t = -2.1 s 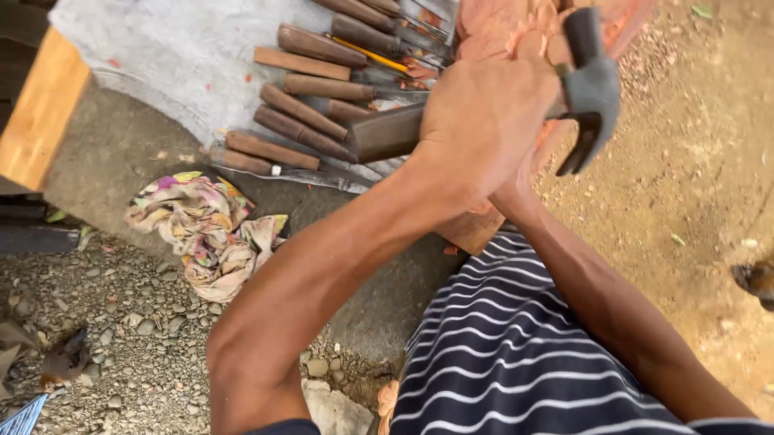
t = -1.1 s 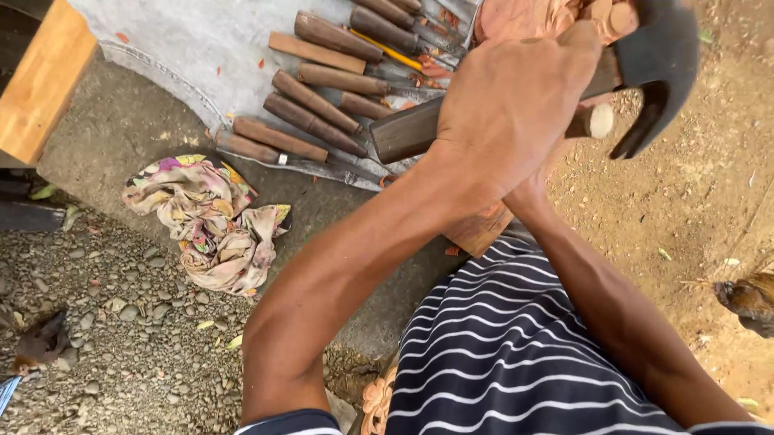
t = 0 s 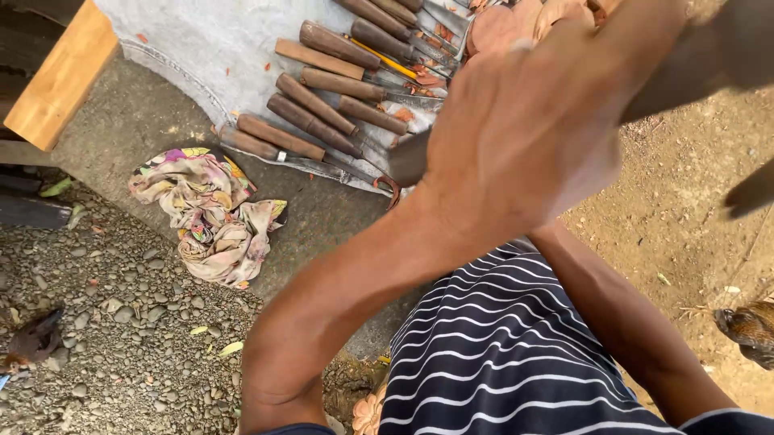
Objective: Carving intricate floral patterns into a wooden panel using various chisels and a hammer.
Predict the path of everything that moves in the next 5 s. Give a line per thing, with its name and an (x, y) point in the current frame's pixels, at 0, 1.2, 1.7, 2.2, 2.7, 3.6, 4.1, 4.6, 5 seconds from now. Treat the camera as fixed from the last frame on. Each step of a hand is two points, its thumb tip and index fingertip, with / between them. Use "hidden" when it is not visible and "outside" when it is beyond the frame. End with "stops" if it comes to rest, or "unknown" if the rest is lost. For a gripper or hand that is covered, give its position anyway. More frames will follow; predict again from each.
claw hammer: (629, 85) (370, 283) (370, 283) (370, 283) (370, 283) (490, 339) (564, 382) (549, 287) (546, 336)
wide gouge chisel with wooden handle: hidden (673, 56) outside outside (574, 21) (545, 245) (523, 221) (527, 220) (507, 215)
left hand: (582, 98)/(644, 7) (473, 139)/(445, 144) (478, 146)/(467, 138) (492, 173)/(478, 155) (448, 256)/(443, 245) (490, 329)/(477, 327) (548, 343)/(543, 360) (567, 278)/(557, 284) (551, 316)/(540, 323)
right hand: (469, 140)/(473, 126) (622, 76)/(616, 68) (606, 20)/(600, 23) (571, 22)/(567, 18) (578, 51)/(565, 55) (571, 270)/(530, 265) (545, 258)/(524, 233) (551, 254)/(527, 236) (524, 255)/(502, 233)

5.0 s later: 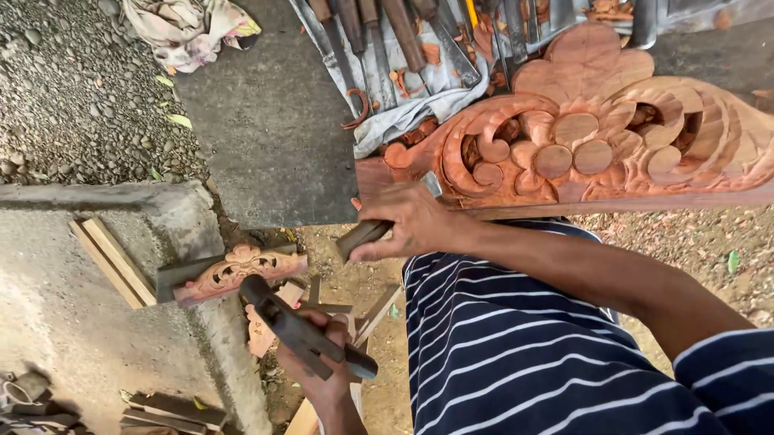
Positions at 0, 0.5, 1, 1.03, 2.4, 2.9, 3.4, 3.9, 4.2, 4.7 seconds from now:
claw hammer: (305, 335) (318, 329) (330, 311) (320, 321) (341, 276) (280, 285) (267, 283) (293, 235) (269, 178) (275, 183)
wide gouge chisel with wooden handle: (387, 220) (391, 225) (428, 260) (424, 263) (392, 210) (379, 195) (380, 198) (402, 222) (475, 234) (617, 216)
left hand: (336, 326)/(321, 322) (350, 304)/(336, 304) (358, 304)/(351, 312) (353, 307)/(344, 311) (357, 281)/(349, 281) (310, 281)/(301, 277) (310, 265)/(294, 264) (310, 251)/(304, 233) (285, 193)/(265, 192) (274, 206)/(266, 176)
right hand: (358, 262)/(369, 229) (368, 266)/(372, 228) (390, 309)/(404, 260) (387, 307)/(400, 260) (364, 244)/(373, 209) (349, 230)/(362, 191) (356, 228)/(365, 191) (360, 261)/(380, 216) (448, 261)/(455, 225) (550, 210)/(562, 200)

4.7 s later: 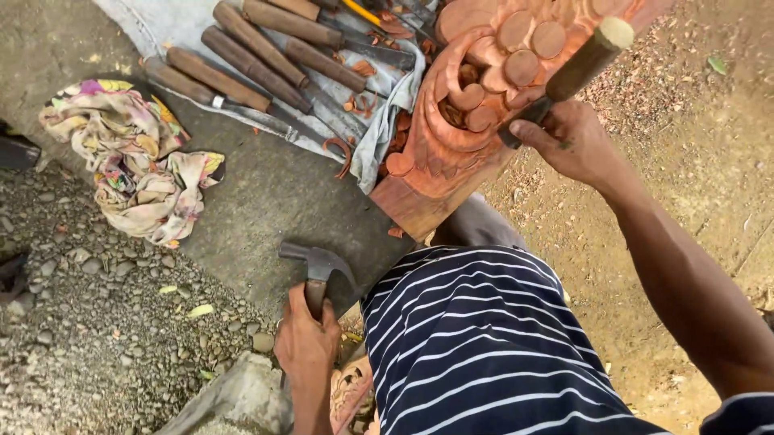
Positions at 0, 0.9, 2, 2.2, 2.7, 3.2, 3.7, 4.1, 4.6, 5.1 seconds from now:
claw hammer: (316, 284) (475, 158) (474, 139) (487, 104) (482, 135) (503, 128) (481, 131) (526, 112) (467, 144) (514, 112)
wide gouge chisel with wooden handle: (560, 87) (496, 56) (487, 98) (485, 106) hidden hidden hidden hidden hidden hidden
left hand: (328, 302)/(305, 285) (481, 179)/(433, 160) (475, 158)/(449, 93) (458, 142)/(451, 104) (482, 153)/(464, 107) (497, 165)/(481, 106) (477, 159)/(468, 99) (497, 149)/(492, 94) (453, 145)/(453, 113) (492, 118)/(498, 53)
right hand: (515, 124)/(516, 112) (468, 126)/(464, 114) (475, 137)/(464, 112) (467, 134)/(467, 114) (475, 144)/(468, 128) (479, 133)/(473, 98) (480, 138)/(473, 130) (472, 143)/(470, 107) (475, 146)/(482, 132) (461, 167)/(472, 122)

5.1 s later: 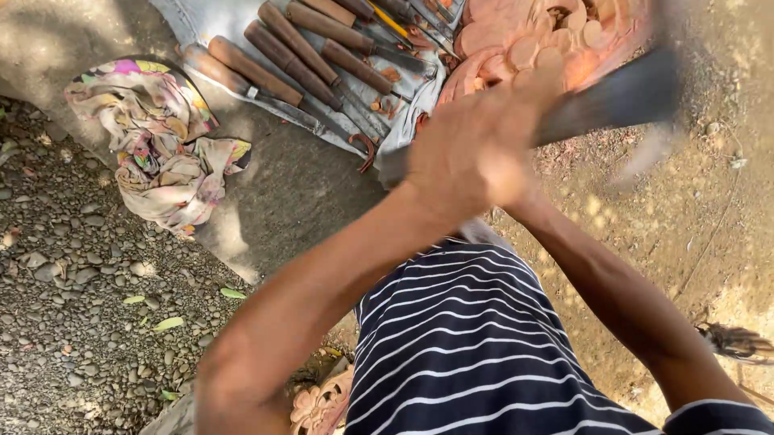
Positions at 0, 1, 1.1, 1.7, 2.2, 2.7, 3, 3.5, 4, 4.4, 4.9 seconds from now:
claw hammer: (556, 118) (490, 137) (477, 136) (617, 73) (373, 213) (350, 279) (374, 263) stops
wide gouge chisel with wooden handle: hidden hidden hidden hidden (527, 28) outside outside outside outside outside outside
left hand: (529, 124)/(549, 63) (503, 134)/(516, 81) (473, 154)/(474, 95) (556, 100)/(595, 10) (391, 218)/(371, 208) (373, 252)/(349, 248) (432, 217)/(410, 209) (441, 216)/(420, 209) (565, 145)/(555, 129) (556, 137)/(541, 126) (529, 124)/(515, 105)
right hand: (467, 177)/(481, 135) (462, 171)/(468, 150) (458, 176)/(460, 152) (456, 167)/(458, 147) (492, 53)/(492, 53) (573, 2)/outside (574, 2)/(569, 3) (573, 0)/(569, 3) (566, 4)/(566, 7) (563, 6)/(562, 12) (552, 24)/(548, 27)

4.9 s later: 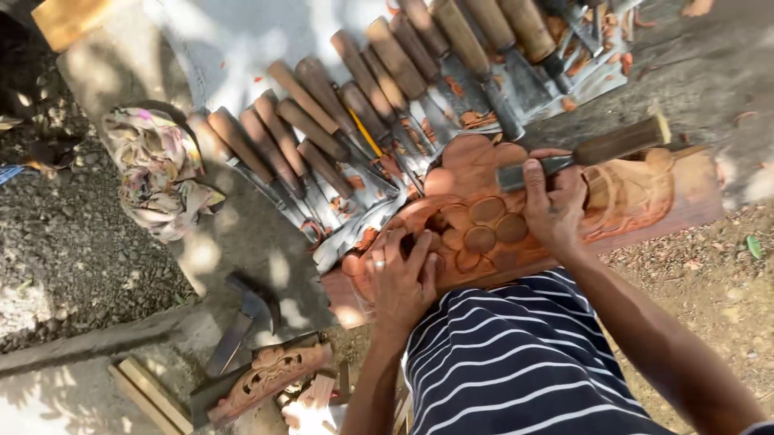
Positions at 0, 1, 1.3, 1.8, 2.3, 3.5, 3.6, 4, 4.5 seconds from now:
claw hammer: (242, 321) (242, 321) (242, 321) (242, 321) (245, 306) (216, 283) (196, 289) (130, 325) hidden
wide gouge chisel with wooden handle: (578, 156) (607, 142) (609, 137) (617, 131) (491, 23) (386, 95) stops
narrower chisel with wooden handle: hidden hidden hidden hidden hidden (469, 163) (452, 215) (433, 236) hidden
left hand: (432, 258)/(426, 233) (437, 249)/(438, 241) (435, 251)/(442, 241) (442, 253)/(453, 238) (256, 294)/(235, 291) (230, 292)/(206, 281) (215, 288)/(193, 274) (187, 333)/(149, 266) unknown
right hand: (531, 161)/(536, 158) (555, 143)/(563, 141) (556, 139)/(563, 139) (559, 136)/(565, 132) (473, 78)/(492, 65) (424, 198)/(446, 188) (403, 236)/(423, 227) (393, 244)/(408, 234) (404, 244)/(412, 217)

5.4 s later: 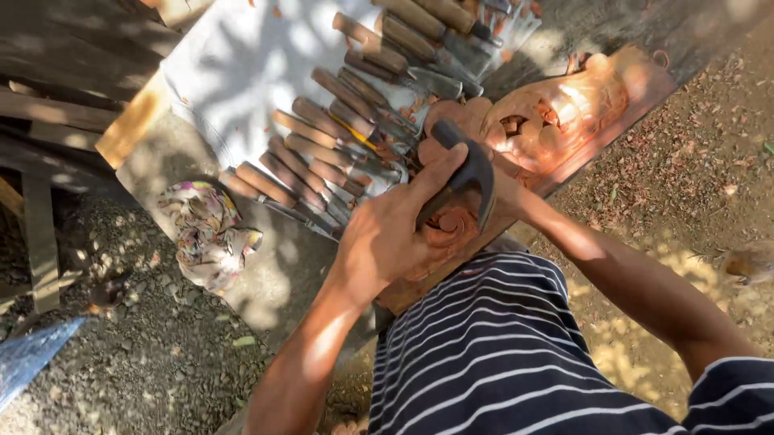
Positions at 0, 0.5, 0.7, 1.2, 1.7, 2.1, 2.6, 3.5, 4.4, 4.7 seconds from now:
claw hammer: (447, 193) (454, 84) (492, 185) (450, 173) (320, 325) (327, 332) (283, 409) (300, 341) (295, 315) (284, 315)
narrower chisel with wooden handle: hidden (479, 181) (493, 184) (523, 190) (595, 125) (531, 152) (520, 146) (506, 141) (517, 135) (507, 144)
left hand: (438, 224)/(450, 146) (455, 152)/(356, 68) (465, 220)/(488, 150) (423, 244)/(435, 165) (334, 321)/(307, 332) (339, 321)/(314, 335) (291, 380)/(252, 387) (307, 326)/(303, 324) (318, 297)/(311, 301) (278, 316)/(286, 307)
right hand: (453, 197)/(448, 182) (456, 203)/(447, 193) (466, 199)/(451, 184) (501, 204)/(506, 194) (572, 144)/(572, 143) (520, 170)/(518, 147) (516, 165)/(516, 140) (494, 157)/(506, 139) (498, 151)/(512, 136) (489, 159)/(505, 139)

